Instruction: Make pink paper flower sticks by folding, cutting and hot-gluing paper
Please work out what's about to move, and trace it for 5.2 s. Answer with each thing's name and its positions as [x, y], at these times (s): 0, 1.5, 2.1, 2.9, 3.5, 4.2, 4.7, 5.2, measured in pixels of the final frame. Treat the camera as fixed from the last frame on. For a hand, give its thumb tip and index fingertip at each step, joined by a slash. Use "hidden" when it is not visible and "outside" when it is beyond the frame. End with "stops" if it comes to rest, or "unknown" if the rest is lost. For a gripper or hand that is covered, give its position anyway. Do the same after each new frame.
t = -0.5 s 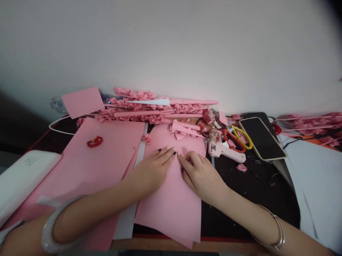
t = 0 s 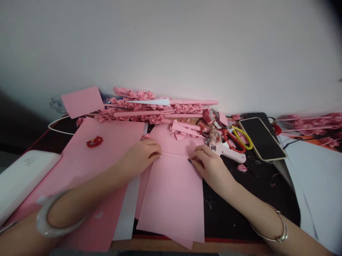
small pink paper sheet: [173, 193] [177, 191] [177, 191] [176, 193] [175, 191] [176, 190] [178, 183] [178, 185]
left hand: [160, 152]/[161, 157] [158, 161]/[160, 162] [159, 153]/[160, 153] [160, 155]/[165, 155] [167, 169]/[173, 163] [157, 154]/[158, 157] [154, 151]/[161, 159] [163, 168]/[171, 163]
right hand: [194, 158]/[192, 160] [196, 163]/[192, 160] [197, 157]/[193, 158] [198, 159]/[193, 161] [183, 169]/[178, 162] [199, 162]/[196, 161] [202, 156]/[197, 161] [189, 169]/[181, 158]

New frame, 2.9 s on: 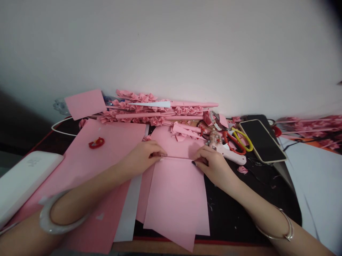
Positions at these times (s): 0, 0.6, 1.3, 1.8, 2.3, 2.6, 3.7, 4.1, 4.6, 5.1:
small pink paper sheet: [177, 194] [176, 193] [177, 192] [179, 185] [179, 186] [179, 187] [179, 184] [178, 185] [178, 185] [177, 181]
left hand: [161, 156]/[166, 157] [168, 170]/[174, 164] [158, 155]/[159, 159] [155, 153]/[162, 160] [165, 170]/[172, 164] [166, 162]/[167, 166] [163, 165]/[166, 167] [165, 160]/[162, 168] [161, 156]/[160, 161] [157, 162]/[162, 164]
right hand: [199, 161]/[194, 162] [184, 171]/[179, 164] [200, 163]/[197, 163] [203, 158]/[198, 163] [189, 171]/[182, 159] [196, 165]/[190, 162] [197, 172]/[188, 165] [194, 171]/[188, 165] [200, 163]/[198, 163] [197, 169]/[191, 170]

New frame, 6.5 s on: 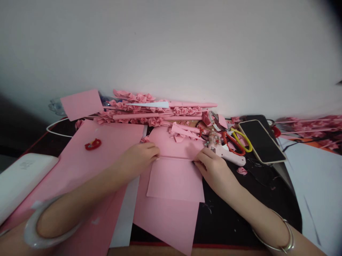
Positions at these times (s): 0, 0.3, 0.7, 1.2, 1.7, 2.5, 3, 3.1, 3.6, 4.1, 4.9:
left hand: [156, 155]/[156, 161] [155, 169]/[158, 171] [166, 168]/[167, 170] [158, 160]/[158, 162] [157, 162]/[155, 169] [159, 160]/[162, 162] [154, 160]/[155, 168] [153, 163]/[153, 171] [166, 168]/[166, 172] [165, 163]/[164, 169] [164, 175]/[164, 177]
right hand: [198, 160]/[195, 165] [196, 173]/[190, 171] [184, 171]/[180, 164] [197, 164]/[194, 163] [199, 168]/[195, 169] [198, 164]/[194, 164] [199, 168]/[199, 175] [197, 170]/[197, 179] [189, 169]/[186, 169] [190, 166]/[192, 171] [183, 177]/[179, 172]

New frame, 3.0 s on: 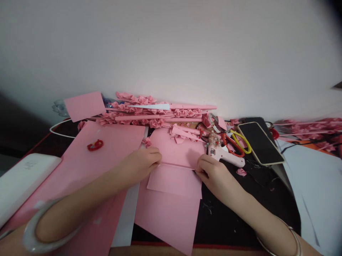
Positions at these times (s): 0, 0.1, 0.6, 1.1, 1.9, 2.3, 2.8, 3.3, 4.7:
small pink paper sheet: [175, 179] [175, 181] [175, 181] [176, 178] [174, 176] [175, 175] [176, 170] stops
left hand: [156, 161]/[156, 169] [154, 163]/[154, 172] [166, 168]/[167, 172] [165, 163]/[164, 170] [165, 175]/[165, 178] [156, 166]/[149, 177] [155, 160]/[154, 166] [169, 175]/[167, 175] [154, 168]/[151, 176]
right hand: [199, 168]/[199, 176] [198, 171]/[198, 179] [189, 170]/[186, 170] [190, 167]/[192, 172] [183, 178]/[179, 172] [197, 170]/[196, 173] [197, 164]/[196, 167] [182, 178]/[179, 169] [198, 175]/[195, 179]

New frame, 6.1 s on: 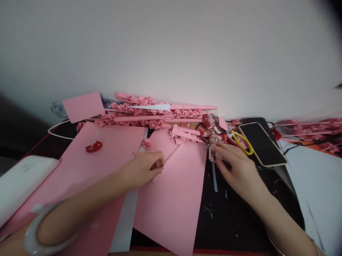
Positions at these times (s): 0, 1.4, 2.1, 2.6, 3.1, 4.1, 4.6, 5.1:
small pink paper sheet: [168, 161] [173, 161] [169, 177] stops
hot glue gun: [217, 149] hidden [205, 155] [205, 154] [204, 157] [199, 172] [196, 179] [192, 185]
left hand: [160, 168]/[161, 169] [165, 179]/[174, 169] [171, 172]/[177, 169] [167, 173]/[176, 169] [169, 172]/[175, 171] [165, 173]/[173, 172] stops

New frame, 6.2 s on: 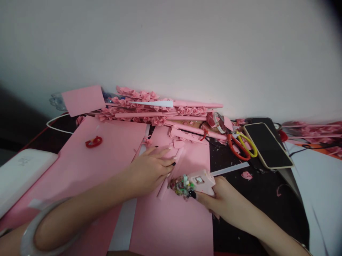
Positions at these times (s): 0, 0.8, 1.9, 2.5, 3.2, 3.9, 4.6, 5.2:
hot glue gun: [196, 185] [208, 157] [205, 164] [201, 175] [198, 183] [195, 194] [194, 196] [196, 191]
right hand: [197, 193]/[205, 202] [204, 164]/[213, 183] [203, 170]/[208, 182] [202, 180]/[209, 190] [199, 188]/[199, 193] [197, 205]/[199, 212] [198, 204]/[198, 210] [199, 200]/[199, 207]

